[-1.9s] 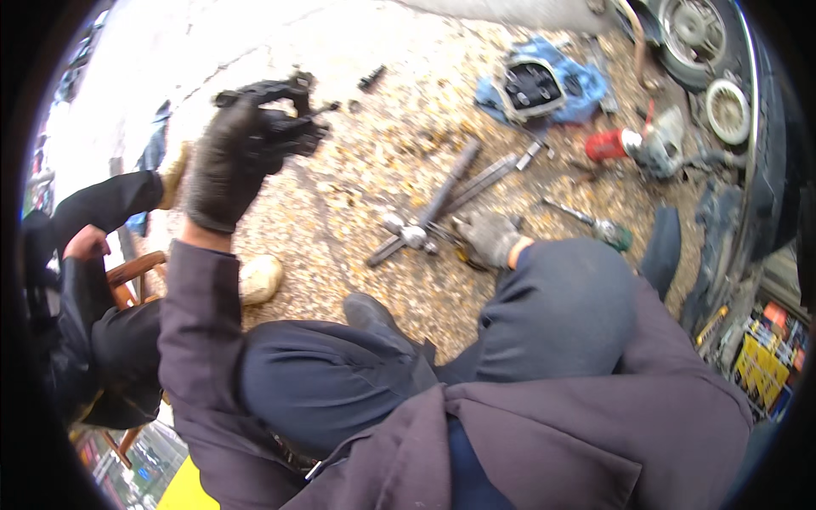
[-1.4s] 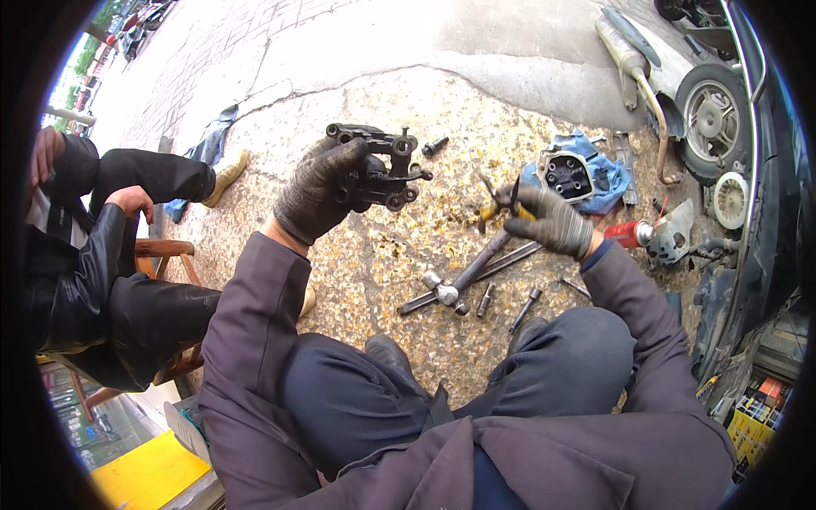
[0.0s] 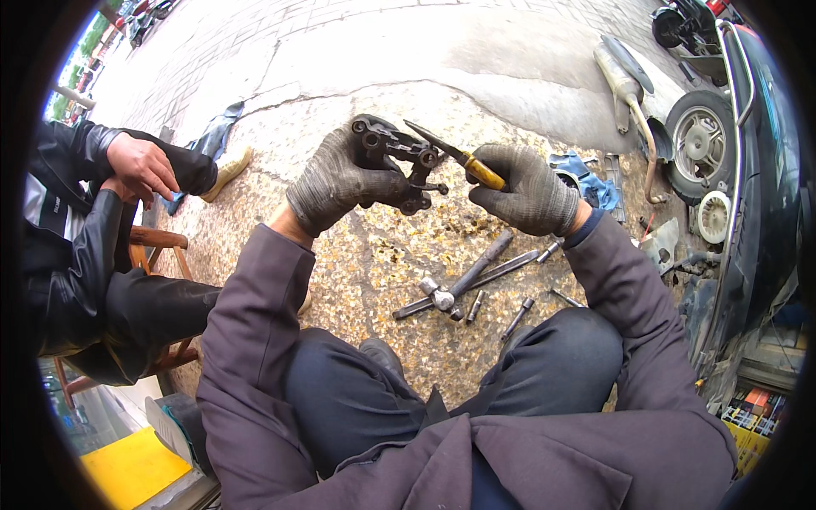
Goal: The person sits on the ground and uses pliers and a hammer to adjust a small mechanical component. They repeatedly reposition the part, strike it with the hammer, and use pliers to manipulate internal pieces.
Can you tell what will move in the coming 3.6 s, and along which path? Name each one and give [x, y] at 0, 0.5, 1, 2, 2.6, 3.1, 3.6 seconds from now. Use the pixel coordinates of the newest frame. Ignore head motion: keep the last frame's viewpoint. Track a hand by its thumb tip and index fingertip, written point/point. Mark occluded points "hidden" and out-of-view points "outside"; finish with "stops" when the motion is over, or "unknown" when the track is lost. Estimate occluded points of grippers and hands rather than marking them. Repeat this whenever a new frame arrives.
black rocker arm assembly: [399, 159] [399, 169] [401, 156] [408, 158] [419, 193] [426, 214] [442, 233]
yellow-handled long-nose pliers: [464, 159] [460, 167] [464, 168] [468, 169] [455, 177] [469, 191] [501, 213]
left hand: [408, 186]/[407, 149] [400, 186]/[406, 156] [415, 179]/[397, 144] [421, 187]/[406, 149] [409, 200]/[398, 175] [434, 229]/[410, 215] [440, 257]/[418, 236]
right hand: [469, 197]/[466, 178] [468, 203]/[464, 188] [470, 199]/[465, 184] [475, 199]/[469, 183] [476, 199]/[472, 183] [488, 206]/[485, 196] [495, 221]/[498, 225]

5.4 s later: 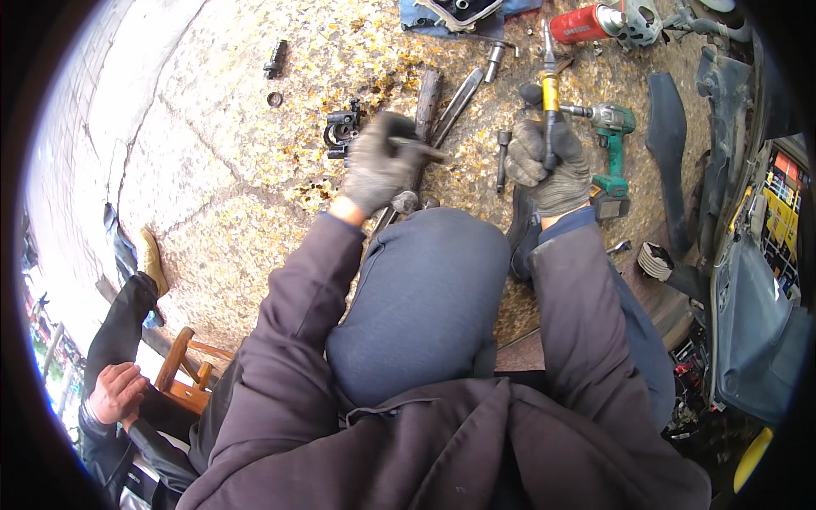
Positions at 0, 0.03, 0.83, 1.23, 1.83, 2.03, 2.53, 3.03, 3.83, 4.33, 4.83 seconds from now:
yellow-handled long-nose pliers: [549, 82] [544, 81] [376, 129] [504, 93] [540, 107] [540, 105] [517, 65] [477, 61] [371, 135] [369, 144] [396, 122]
ball-peen hammer: [425, 117] [425, 117] [425, 117] [425, 117] [466, 141] [471, 172] stops
flat steel tire lever: [441, 127] [441, 127] [441, 127] [441, 127] [441, 127] [435, 140] [424, 166] [336, 145] [333, 149] [336, 153] [323, 163]
dark steel deep socket: [420, 149] [402, 148] [342, 134] [434, 169] [472, 164] stops
left hand: [427, 149]/[426, 138] [401, 144]/[400, 133] [347, 141]/[327, 123] [429, 173]/[420, 159] [453, 182]/[440, 161] [444, 180]/[435, 152] [415, 185]/[410, 162] [339, 175]/[313, 153] [347, 156]/[330, 110] [357, 157]/[329, 124] [354, 157]/[322, 113]
right hand: [571, 130]/[525, 90] [557, 130]/[518, 91] [373, 186]/[392, 143] [487, 121]/[494, 115] [530, 131]/[523, 117] [536, 131]/[524, 111] [519, 98]/[496, 91] [495, 114]/[477, 82] [387, 154]/[376, 162] [393, 146]/[381, 168] [400, 147]/[405, 141]

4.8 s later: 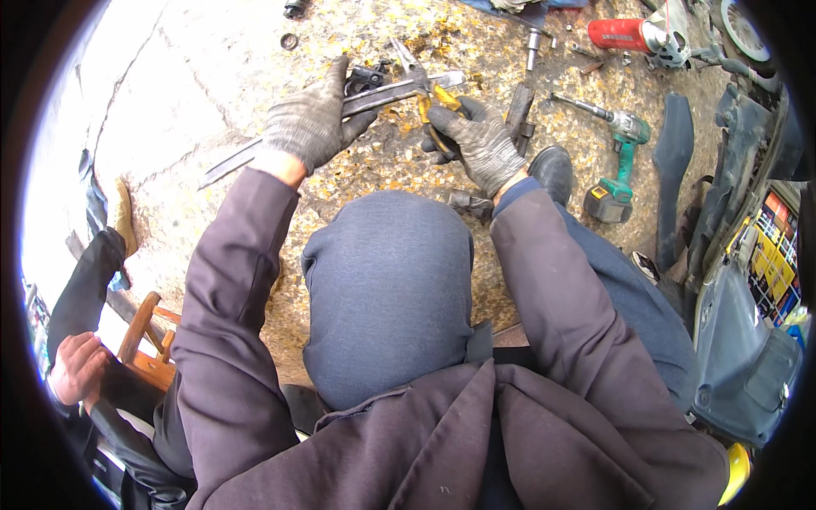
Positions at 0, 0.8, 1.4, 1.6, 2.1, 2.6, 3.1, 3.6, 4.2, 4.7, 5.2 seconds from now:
yellow-handled long-nose pliers: [425, 84] [596, 77] [663, 93] [561, 59] [410, 95] [385, 92] [384, 92] [388, 88] [382, 81] [376, 81] [385, 87]
flat steel tire lever: [344, 110] [406, 167] stops
shiny chrome socket: [532, 48] [532, 48] [486, 89] [368, 107] [366, 95] [356, 95] [350, 99] [357, 103] [362, 101] [344, 98] [349, 105]
left hand: [370, 115]/[341, 63] [493, 63]/[513, 48] [469, 99]/[472, 84] [360, 118]/[366, 101] [347, 101]/[356, 62] [359, 101]/[346, 69] [355, 106]/[340, 94] [354, 112]/[342, 98] [372, 112]/[331, 86] [355, 115]/[328, 90] [356, 115]/[337, 95]
right hand: [427, 110]/[428, 108] [605, 107]/[578, 85] [670, 157]/[628, 79] [569, 95]/[515, 55] [408, 132]/[424, 111] [391, 146]/[409, 109] [398, 138]/[407, 101] [417, 131]/[414, 91] [412, 120]/[401, 74] [423, 107]/[398, 52] [421, 109]/[404, 66]

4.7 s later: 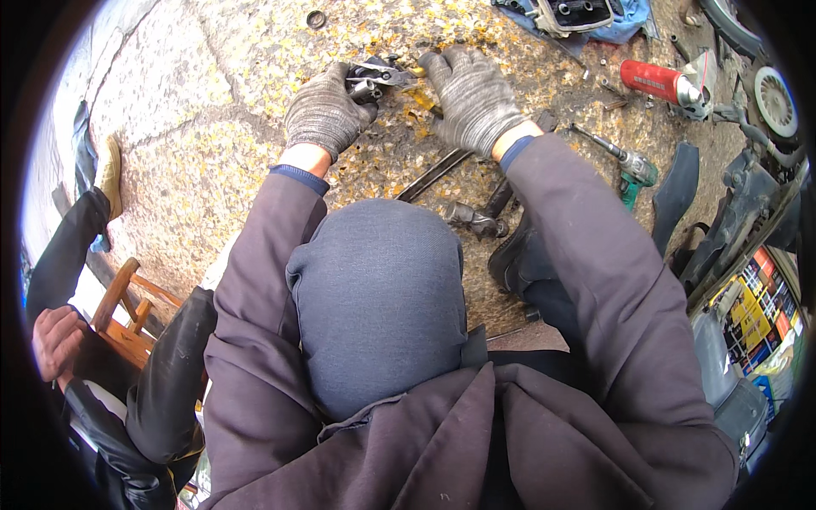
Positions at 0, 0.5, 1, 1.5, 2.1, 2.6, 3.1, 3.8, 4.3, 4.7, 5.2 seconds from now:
yellow-handled long-nose pliers: [400, 79] [408, 86] [403, 82] [413, 93] [407, 81] [411, 84] [416, 86] [435, 102] [423, 102] [395, 99] [396, 90]
shiny chrome socket: [363, 91] [367, 98] [368, 95] [371, 107] [370, 99] [391, 95] [387, 99] [376, 109] [385, 97] [376, 91] [374, 96]
left hand: [371, 110]/[347, 78] [373, 110]/[356, 85] [372, 111]/[352, 87] [374, 116]/[359, 88] [378, 112]/[343, 67] [390, 109]/[350, 55] [398, 113]/[357, 82] [392, 111]/[362, 98] [394, 109]/[362, 55] [384, 101]/[376, 60] [385, 102]/[375, 72]
right hand: [444, 115]/[429, 53] [441, 116]/[432, 68] [445, 111]/[430, 58] [447, 111]/[426, 71] [443, 117]/[426, 60] [432, 133]/[435, 64] [435, 138]/[439, 71] [426, 115]/[456, 90] [418, 116]/[452, 107] [397, 100]/[424, 114] [397, 91]/[431, 95]

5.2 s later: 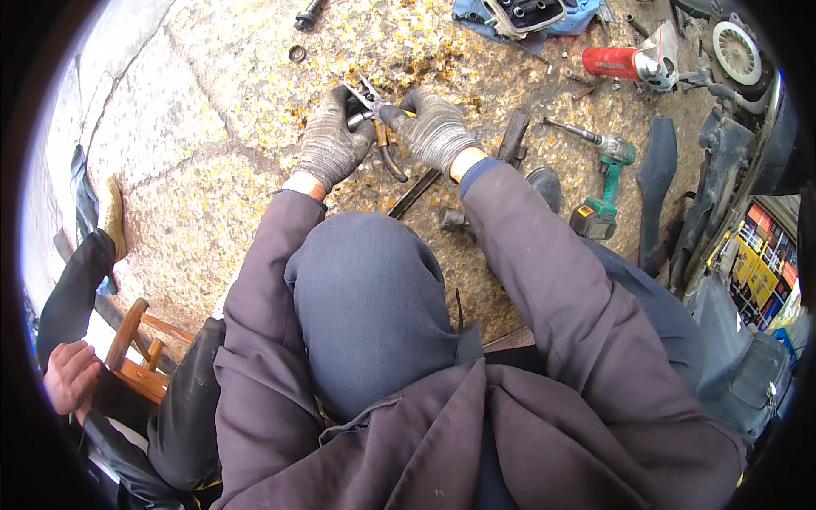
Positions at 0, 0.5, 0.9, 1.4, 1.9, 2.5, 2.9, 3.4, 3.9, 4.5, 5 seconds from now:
yellow-handled long-nose pliers: [377, 111] [363, 114] [368, 118] [380, 104] [381, 112] [376, 108] [378, 108] [378, 107] [380, 102] [386, 100] [421, 86]
left hand: [368, 123]/[356, 96] [348, 128]/[335, 98] [361, 124]/[356, 99] [383, 105]/[364, 103] [367, 100]/[364, 105] [370, 130]/[359, 98] [375, 130]/[365, 97] [377, 128]/[365, 93] [378, 122]/[353, 95] [370, 127]/[345, 87] [358, 135]/[344, 116]
right hand: [378, 111]/[410, 112] [379, 179]/[388, 96] [379, 150]/[377, 97] [396, 165]/[408, 91] [387, 169]/[406, 96] [393, 160]/[400, 92] [389, 162]/[402, 92] [389, 162]/[401, 90] [379, 158]/[402, 91] [388, 115]/[407, 96] [418, 91]/[433, 100]

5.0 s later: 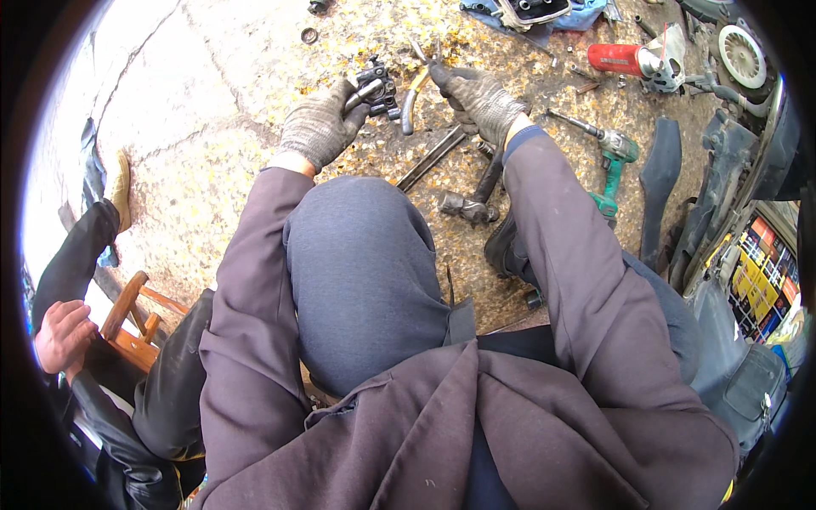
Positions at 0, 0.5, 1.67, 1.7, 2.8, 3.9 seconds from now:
black rocker arm assembly: [379, 92] [379, 92] [379, 92] [379, 92] [379, 92] [428, 103]
yellow-handled long-nose pliers: [427, 71] [434, 94] [521, 75] [519, 72] [481, 82] [464, 75]
shiny chrome socket: [365, 93] [390, 169] [426, 146] [426, 146] hidden hidden
left hand: [363, 114]/[351, 97] [384, 177]/[388, 162] [508, 92]/[493, 82] [514, 88]/[503, 84] [392, 104]/[360, 118] [405, 92]/[405, 82]
right hand: [423, 74]/[438, 86] [433, 97]/[451, 99] [532, 88]/[531, 91] [529, 86]/[529, 85] [493, 115]/[480, 99] [488, 106]/[470, 84]

